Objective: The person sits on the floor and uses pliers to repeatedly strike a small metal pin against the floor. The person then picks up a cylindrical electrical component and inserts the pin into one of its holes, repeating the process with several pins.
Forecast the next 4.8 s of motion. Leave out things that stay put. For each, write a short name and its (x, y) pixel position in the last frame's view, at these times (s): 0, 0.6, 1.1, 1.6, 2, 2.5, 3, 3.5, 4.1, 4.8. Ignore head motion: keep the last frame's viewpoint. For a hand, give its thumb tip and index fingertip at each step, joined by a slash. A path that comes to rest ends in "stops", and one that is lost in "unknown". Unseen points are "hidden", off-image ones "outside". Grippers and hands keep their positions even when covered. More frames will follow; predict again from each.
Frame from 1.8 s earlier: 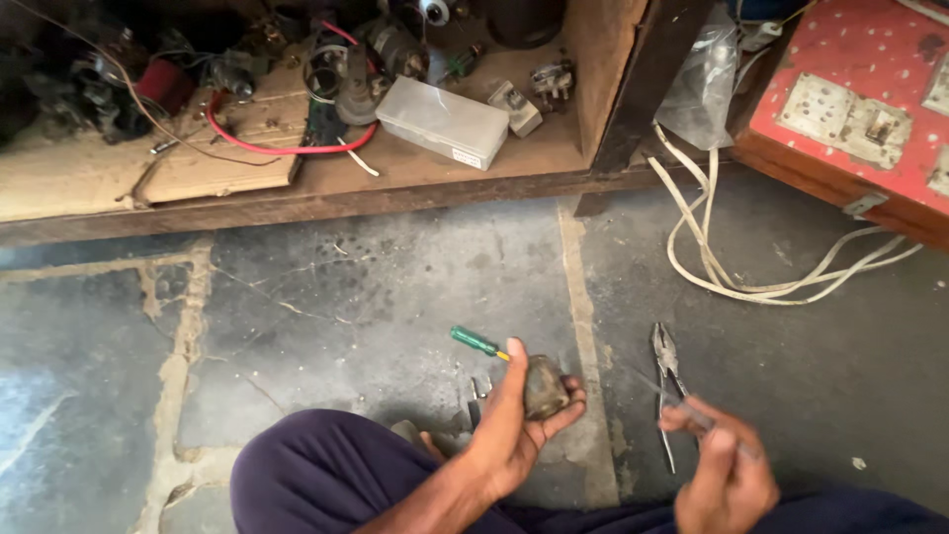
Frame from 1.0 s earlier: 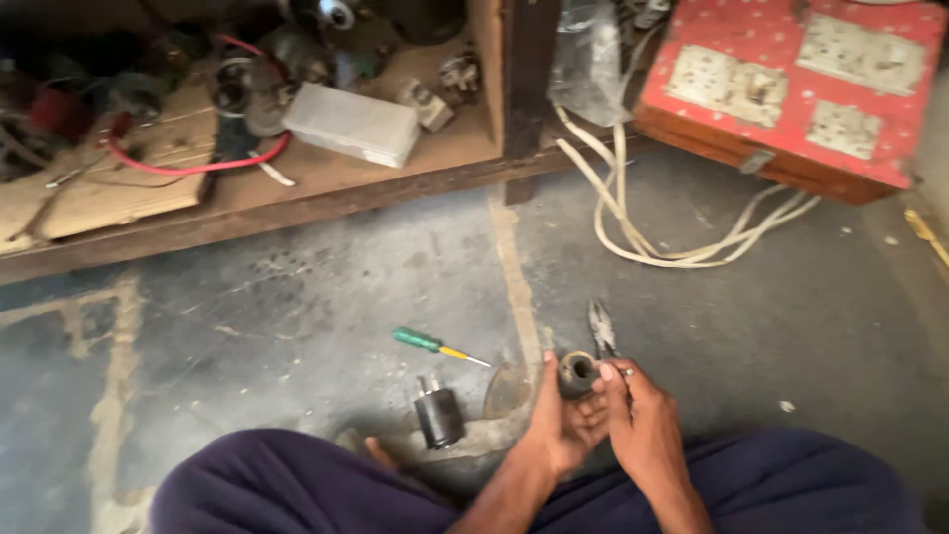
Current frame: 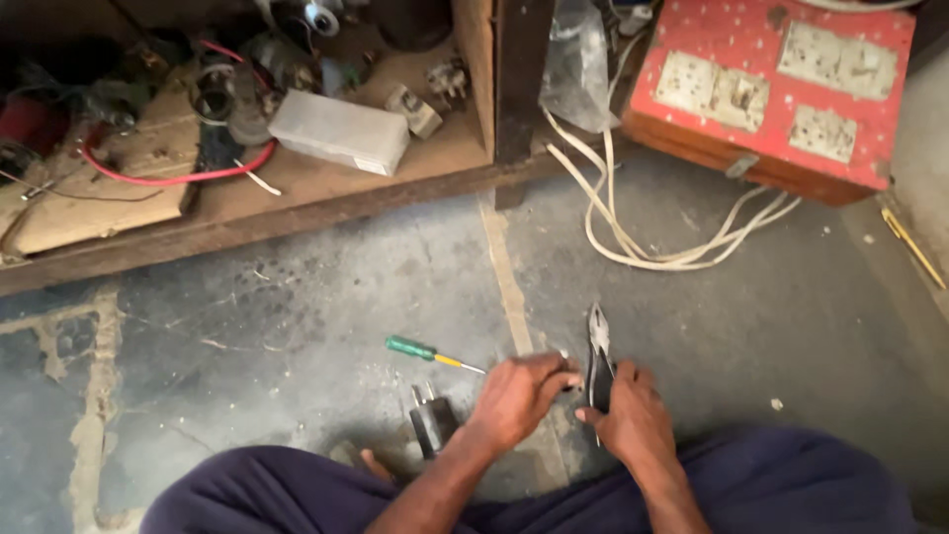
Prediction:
red-handled metal pliers: (599, 360) (667, 348) (617, 385) (636, 371) (598, 382) (608, 384) (598, 348) (604, 367) stops
cylindrical metal electrical component: hidden hidden hidden hidden hidden hidden hidden (542, 353) (528, 334) (538, 356)
thin metal pin: (572, 387) (578, 364) (581, 372) (583, 363) (574, 364) (563, 365) (606, 362) (647, 360) (635, 354) (637, 361)
left hand: (573, 372)/(568, 364) (573, 379)/(578, 372) (574, 379)/(576, 370) (571, 377)/(568, 369) (565, 373)/(568, 364) (553, 370)/(556, 362) (542, 342)/(535, 339) (560, 378)/(538, 319) (498, 307)/(565, 331) (487, 306)/(578, 345)
right hand: (581, 410)/(619, 370) (647, 413)/(668, 368) (646, 446)/(647, 363) (652, 424)/(667, 351) (619, 433)/(625, 357) (616, 432)/(637, 368) (587, 377)/(623, 329) (684, 351)/(652, 358) (668, 342)/(639, 352) (647, 345)/(629, 361)

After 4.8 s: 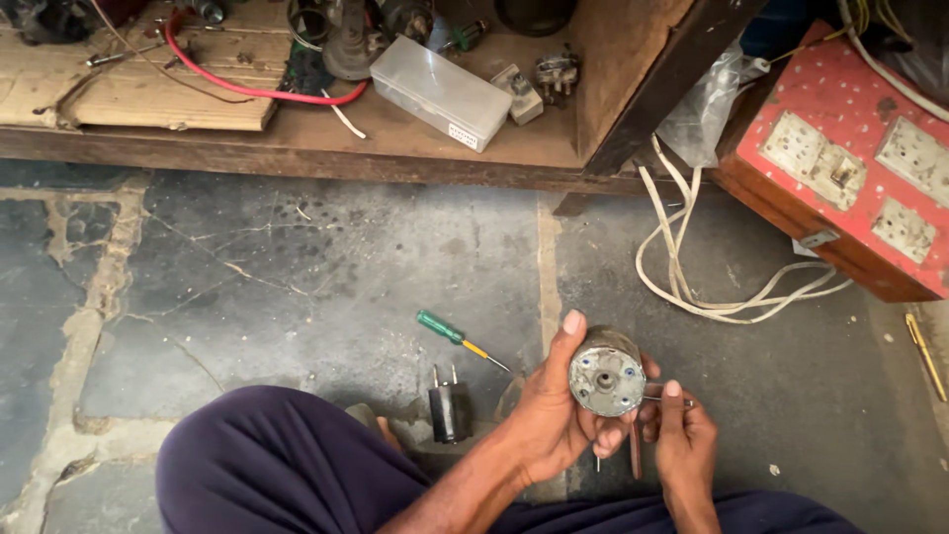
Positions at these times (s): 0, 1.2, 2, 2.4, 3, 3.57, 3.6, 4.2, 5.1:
red-handled metal pliers: (630, 439) (630, 439) (630, 439) (630, 439) (630, 439) (630, 439) (630, 439) (625, 388) (875, 422)
cylindrical metal electrical component: (607, 374) (613, 357) (613, 352) (578, 364) (592, 369) hidden hidden hidden hidden
thin metal pin: (657, 399) (654, 395) (641, 394) (646, 385) (632, 389) (653, 386) (648, 384) (625, 355) (614, 364)
left hand: (566, 311)/(647, 373) (558, 310)/(624, 367) (578, 308)/(618, 362) (587, 337)/(551, 333) (597, 357)/(563, 315) (628, 395)/(627, 383) (628, 393)/(627, 382) (619, 379)/(613, 371) (602, 378)/(603, 369)
right hand: (672, 386)/(647, 397) (670, 383)/(644, 391) (665, 383)/(638, 390) (673, 380)/(644, 382) (652, 383)/(639, 388) (651, 391)/(654, 381) (648, 393)/(655, 380) (600, 423)/(637, 410) (789, 460)/(906, 441)

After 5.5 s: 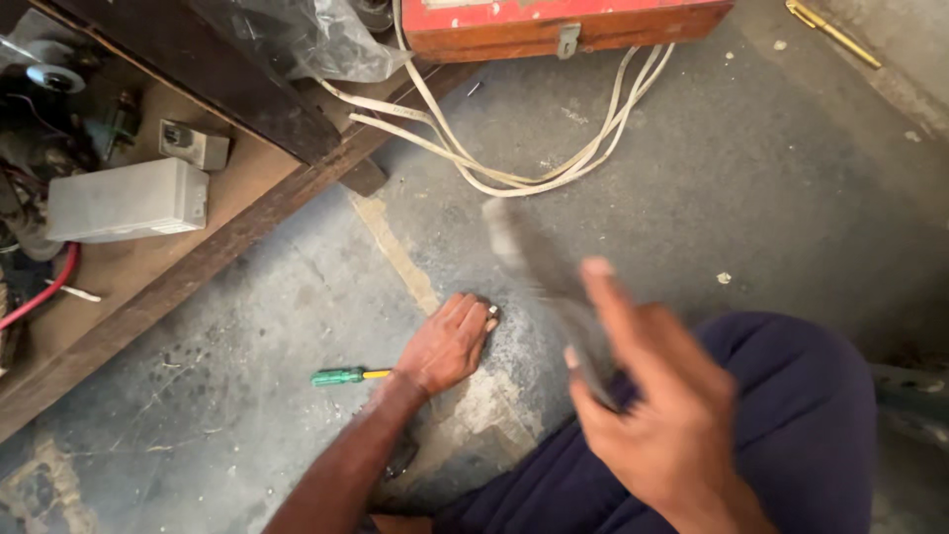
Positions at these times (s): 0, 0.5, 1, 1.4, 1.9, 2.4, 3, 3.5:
red-handled metal pliers: (552, 289) (608, 303) (559, 289) (558, 294) (551, 291) (527, 314) (652, 291) (653, 311)
thin metal pin: (491, 311) (490, 308) (458, 295) (468, 287) (473, 297) (482, 300) (493, 303) (492, 304)
right hand: (578, 367)/(602, 278) (578, 356)/(610, 283) (557, 346)/(584, 275) (556, 350)/(583, 282) (552, 350)/(578, 278) (550, 367)/(553, 281) (603, 357)/(665, 291) (573, 367)/(622, 291)

